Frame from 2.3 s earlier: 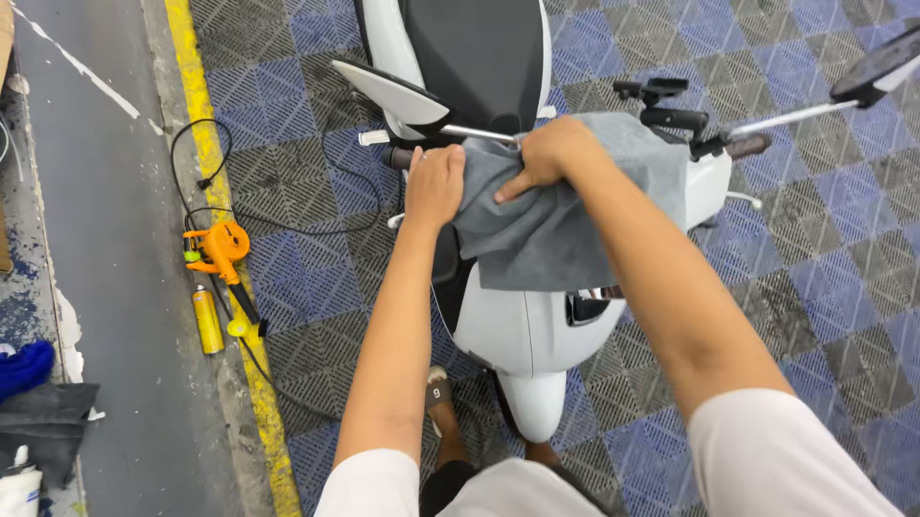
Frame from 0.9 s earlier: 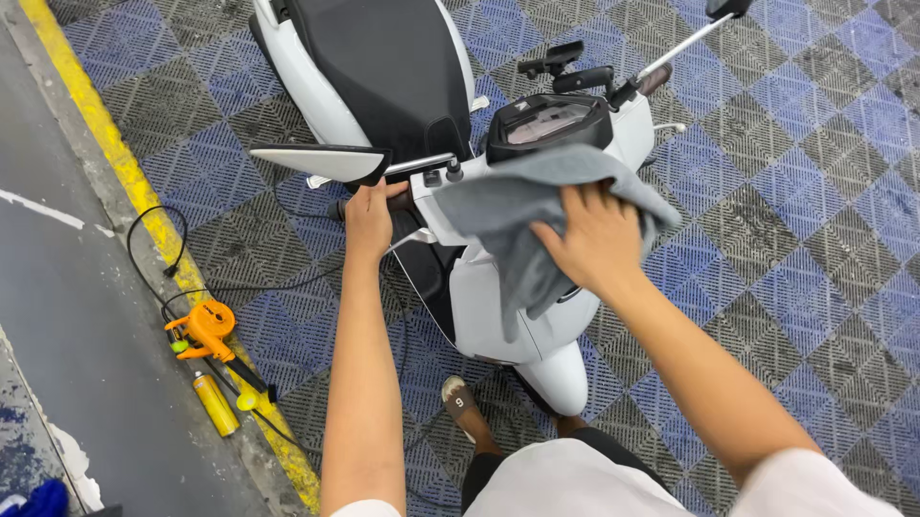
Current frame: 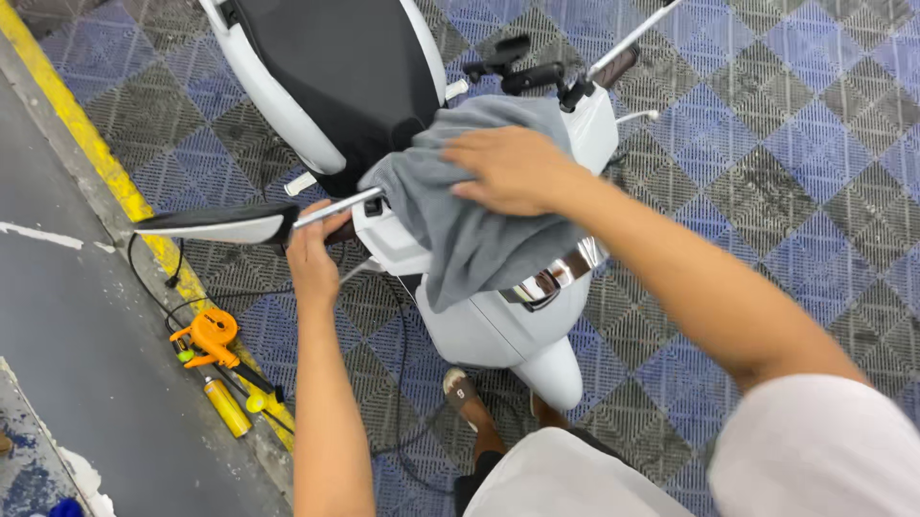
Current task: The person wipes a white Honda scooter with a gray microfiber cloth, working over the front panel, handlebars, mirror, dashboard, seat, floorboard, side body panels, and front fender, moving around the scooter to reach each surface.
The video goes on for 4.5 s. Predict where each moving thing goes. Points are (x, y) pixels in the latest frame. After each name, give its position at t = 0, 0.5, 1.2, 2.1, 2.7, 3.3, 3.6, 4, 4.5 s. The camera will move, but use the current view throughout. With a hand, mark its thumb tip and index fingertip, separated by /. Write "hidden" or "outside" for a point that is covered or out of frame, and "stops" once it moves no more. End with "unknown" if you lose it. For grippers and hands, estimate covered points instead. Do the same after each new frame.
gray microfiber cloth: (474, 201) (523, 213) (574, 138) (555, 143) (571, 259) (594, 223) (565, 261) (534, 292) (530, 311)
left hand: (313, 221)/(343, 212) (315, 224)/(342, 215) (303, 229)/(326, 220) (292, 222)/(308, 207) (309, 213)/(320, 202) (310, 225)/(327, 216) (315, 228)/(330, 215) (315, 234)/(330, 219) (319, 234)/(328, 211)
right hand: (464, 193)/(452, 149) (524, 237)/(511, 174) (563, 106)/(555, 91) (550, 176)/(551, 141) (580, 223)/(562, 214) (577, 229)/(586, 216) (560, 235)/(551, 228) (523, 265)/(510, 264) (514, 265)/(490, 264)

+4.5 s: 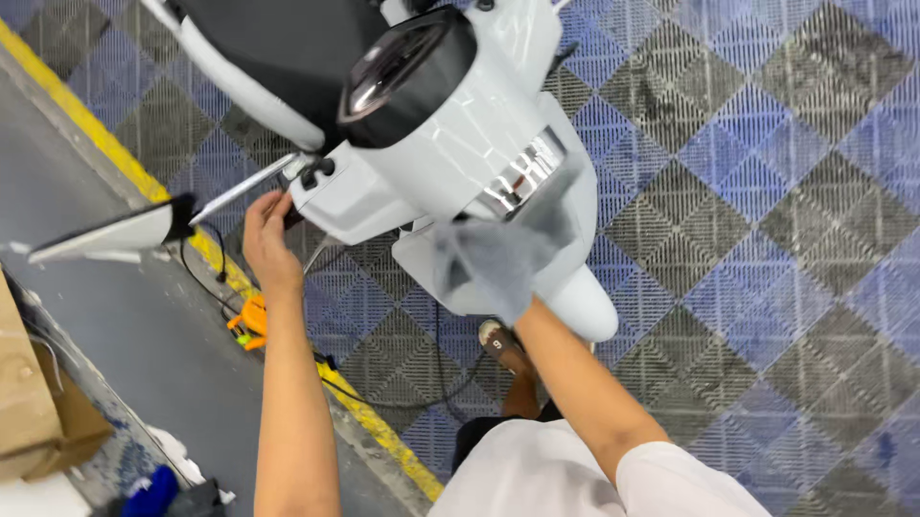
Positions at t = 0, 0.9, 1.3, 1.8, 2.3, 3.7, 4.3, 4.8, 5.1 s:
gray microfiber cloth: (499, 256) (436, 168) (510, 208) (407, 174) (378, 191) (100, 260) (243, 199) (329, 187) (205, 209)
left hand: (273, 213)/(280, 188) (388, 163)/(335, 191) (473, 175)/(460, 175) (403, 139)/(348, 140) (385, 172)/(340, 148) (183, 277)/(83, 308) (301, 150)/(260, 124) (407, 211)/(360, 178) (238, 186)/(184, 193)
right hand: (466, 210)/(453, 213) (693, 300)/(674, 295) (685, 308)/(673, 302) (663, 265)/(648, 266) (687, 268)/(670, 270) (175, 163)/(113, 76) (314, 178)/(297, 134) (387, 228)/(377, 196) (407, 242)/(398, 219)

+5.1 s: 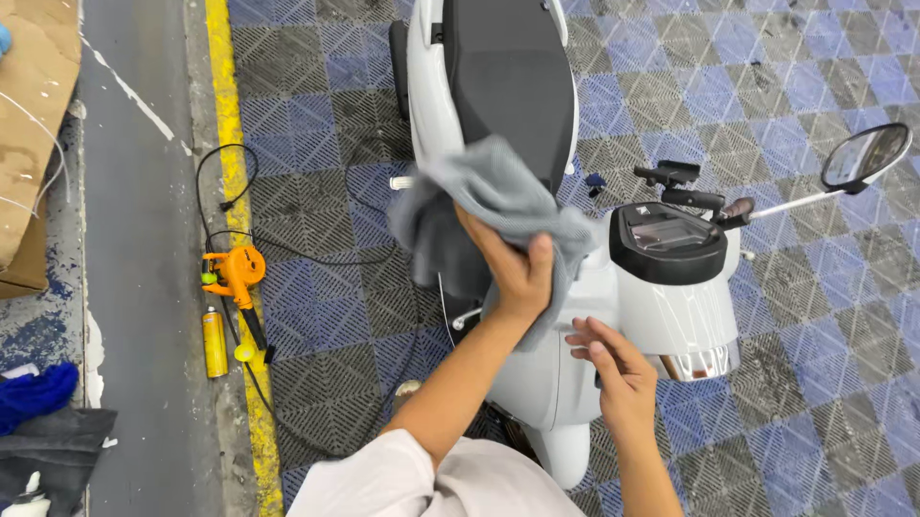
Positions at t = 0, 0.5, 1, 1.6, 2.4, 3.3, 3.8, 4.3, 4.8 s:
gray microfiber cloth: (489, 230) (483, 220) (526, 341) outside (842, 478) (744, 152) (757, 166) (765, 178) (741, 187)
left hand: (542, 240)/(475, 205) (578, 250)/(579, 226) (590, 391)/(584, 373) outside (817, 483)/(884, 493) (776, 151)/(825, 114) (740, 166)/(785, 153) (725, 174)/(756, 154) (745, 179)/(776, 160)
right hand: (596, 349)/(591, 326) (629, 407)/(617, 389) (615, 461)/(619, 436) outside/(673, 493) outside (795, 102)/(782, 99) (795, 139)/(780, 132) (838, 134)/(812, 122) (815, 149)/(786, 132)

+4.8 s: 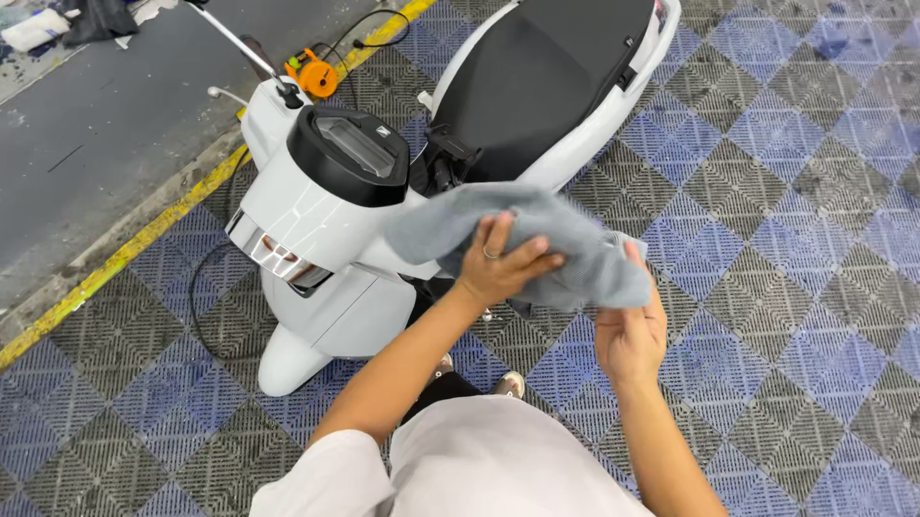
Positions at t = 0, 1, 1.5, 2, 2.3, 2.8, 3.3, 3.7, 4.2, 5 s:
gray microfiber cloth: (525, 244) (538, 282) (526, 242) (667, 165) (602, 132) (396, 99) (334, 197) (334, 189) (299, 184) (304, 171)
left hand: (548, 254)/(568, 245) (541, 298)/(511, 286) (549, 245)/(501, 234) (653, 292)/(650, 252) (525, 303)/(523, 301) (435, 357)/(430, 363) (467, 274)/(456, 290) (459, 288)/(448, 300) (465, 276)/(450, 287) (464, 279)/(451, 285)
right hand: (628, 288)/(626, 251) (590, 293)/(568, 274) (551, 279)/(558, 218) (662, 160)/(713, 114) (565, 135)/(561, 110) (401, 134)/(381, 128) (370, 201)/(315, 202) (388, 192)/(386, 217) (331, 171)/(296, 172) (313, 153)/(272, 137)

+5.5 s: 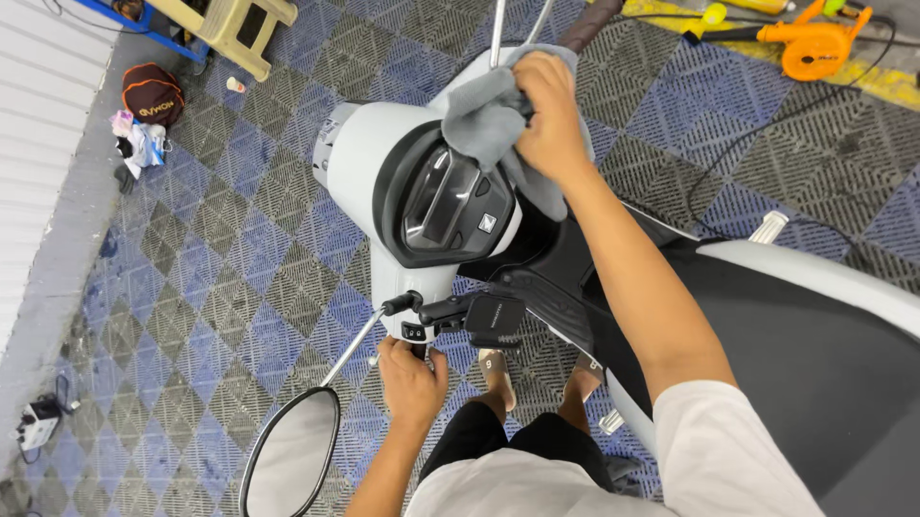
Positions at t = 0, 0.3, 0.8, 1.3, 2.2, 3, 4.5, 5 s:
gray microfiber cloth: (506, 122) (517, 116) (527, 195) (467, 173) (476, 182) (522, 146) (533, 235) (466, 275)
left hand: (433, 348)/(409, 335) (435, 348)/(412, 338) (433, 350)/(406, 338) (436, 350)/(412, 337) (433, 352)/(409, 338) (425, 364)/(393, 344) (423, 363)/(407, 345) (433, 350)/(417, 328)
right hand: (512, 114)/(515, 79) (497, 124)/(515, 94) (491, 200)/(489, 190) (440, 222)/(431, 184) (509, 200)/(489, 155) (507, 126)/(488, 111) (484, 259)/(472, 240) (467, 272)/(460, 244)

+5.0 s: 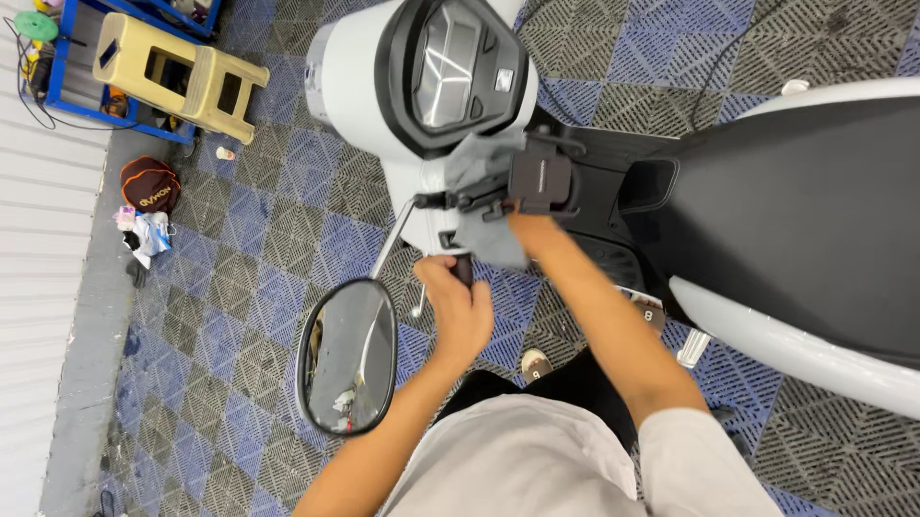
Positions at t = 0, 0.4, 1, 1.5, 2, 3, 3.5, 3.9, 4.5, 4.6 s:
gray microfiber cloth: (489, 198) (492, 241) (483, 242) (498, 247) (700, 130) (443, 78) (643, 182) (477, 256) (551, 162) (567, 113)
left hand: (474, 284)/(451, 262) (458, 270)/(447, 258) (468, 289)/(441, 261) (482, 283)/(439, 258) (489, 265)/(439, 253) (464, 264)/(412, 250) (471, 266)/(432, 257) (485, 283)/(450, 261) (471, 273)/(436, 251) (458, 271)/(423, 248)
right hand: (489, 190)/(474, 169) (462, 273)/(456, 238) (471, 257)/(470, 236) (486, 243)/(479, 227) (646, 154)/(635, 109) (516, 131)/(487, 145) (645, 142)/(630, 121) (476, 256)/(470, 223) (523, 186)/(534, 151) (504, 174)/(507, 142)

